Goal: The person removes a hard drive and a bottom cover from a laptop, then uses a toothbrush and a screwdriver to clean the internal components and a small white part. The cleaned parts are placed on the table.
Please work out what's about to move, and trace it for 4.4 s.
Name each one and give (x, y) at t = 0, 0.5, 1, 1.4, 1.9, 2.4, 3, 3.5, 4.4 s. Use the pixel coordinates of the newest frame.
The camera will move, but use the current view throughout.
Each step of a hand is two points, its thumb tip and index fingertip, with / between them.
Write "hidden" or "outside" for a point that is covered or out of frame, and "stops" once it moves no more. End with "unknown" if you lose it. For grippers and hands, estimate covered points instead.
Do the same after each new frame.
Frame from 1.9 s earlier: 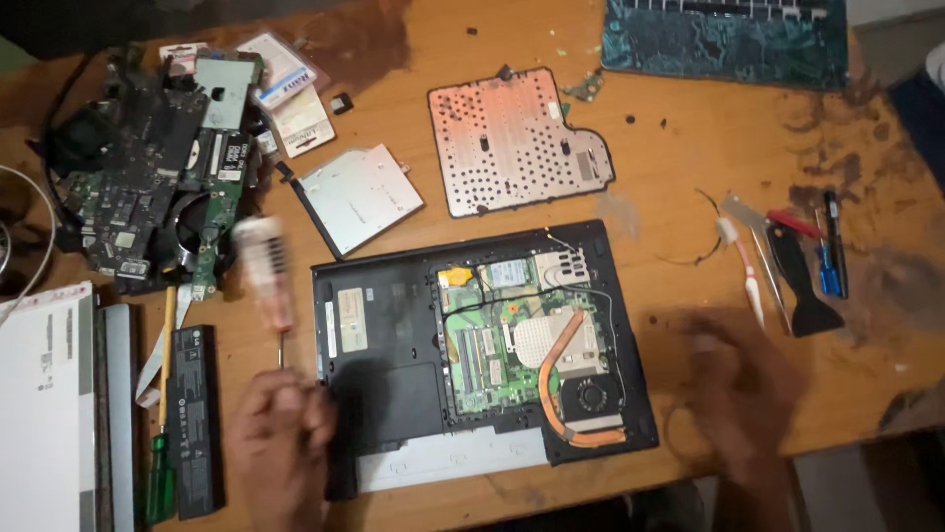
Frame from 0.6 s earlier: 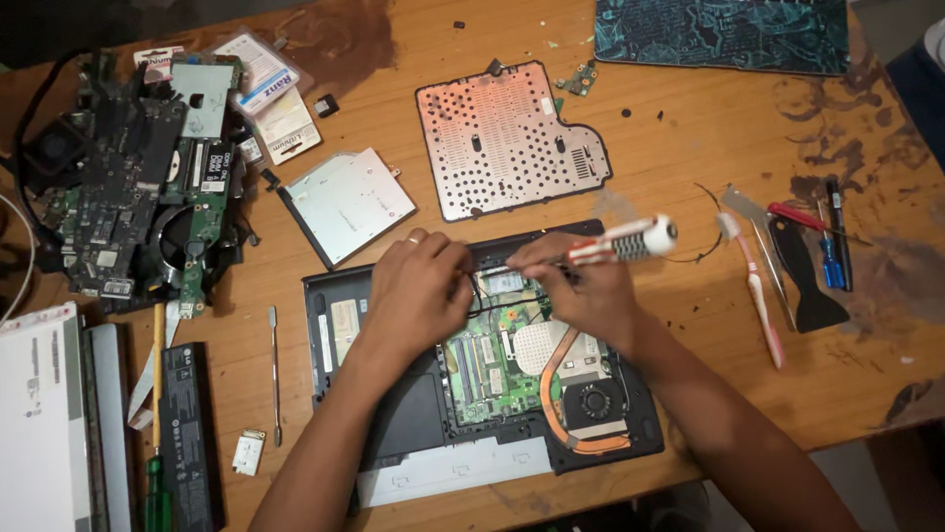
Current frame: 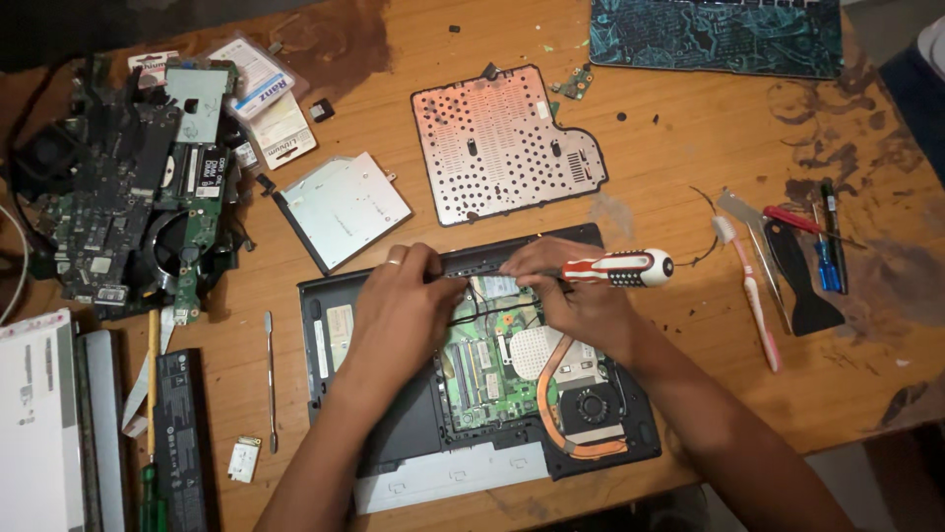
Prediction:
screwdriver with stars-and-stripes handle: (579, 270) (550, 311) (622, 208) (592, 235) (591, 247) (550, 244) (564, 224) (534, 222) (543, 218)
left hand: (455, 298)/(459, 288) (446, 305)/(463, 286) (457, 283)/(460, 274) (458, 283)/(459, 276) (459, 285)/(458, 278) (524, 282)/(529, 253) (526, 259)/(530, 252) (536, 263)/(507, 257) (536, 256)/(520, 246)
right hand: (530, 274)/(525, 280) (514, 297)/(506, 298) (566, 236)/(564, 245) (553, 245)/(549, 256) (548, 250)/(546, 258) (535, 255)/(521, 249) (551, 240)/(564, 211) (525, 246)/(529, 230) (531, 242)/(530, 222)

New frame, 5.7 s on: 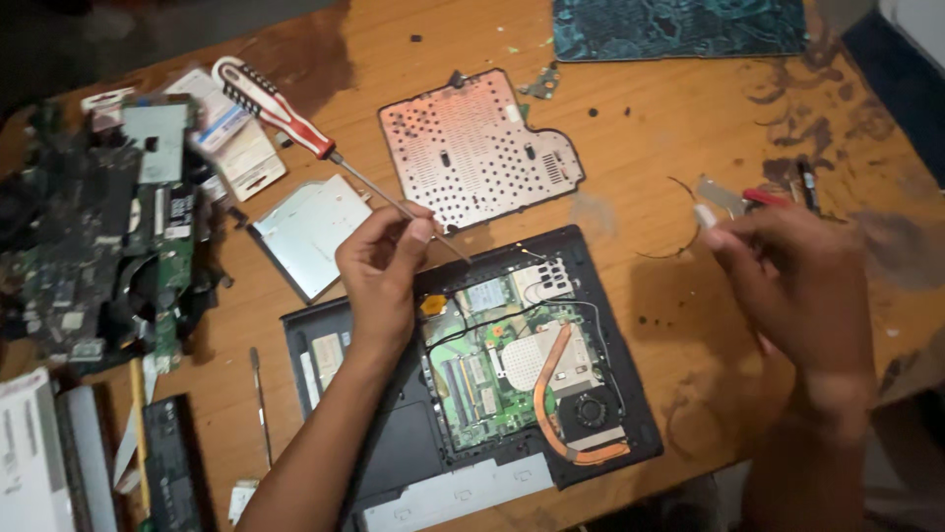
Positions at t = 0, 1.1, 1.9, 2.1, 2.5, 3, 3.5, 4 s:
screwdriver with stars-and-stripes handle: (323, 149) (344, 117) (378, 113) (383, 112) (378, 121) (393, 119) (406, 118) (460, 133)
small wireless card with white label: (486, 296) (486, 296) (483, 300) (482, 300) (544, 232) (603, 210) (600, 223) (600, 223)
left hand: (423, 226)/(427, 217) (408, 213)/(413, 202) (414, 216)/(419, 207) (416, 217)/(422, 208) (413, 217)/(423, 207) (421, 217)/(428, 206) (425, 217)/(434, 207) (436, 225)/(441, 212)
right hand: (712, 245)/(725, 242) (566, 321)/(567, 284) (490, 318)/(483, 287) (490, 319)/(485, 286) (543, 255)/(556, 218) (603, 225)/(610, 198) (603, 208)/(611, 176) (610, 34)/(647, 4)

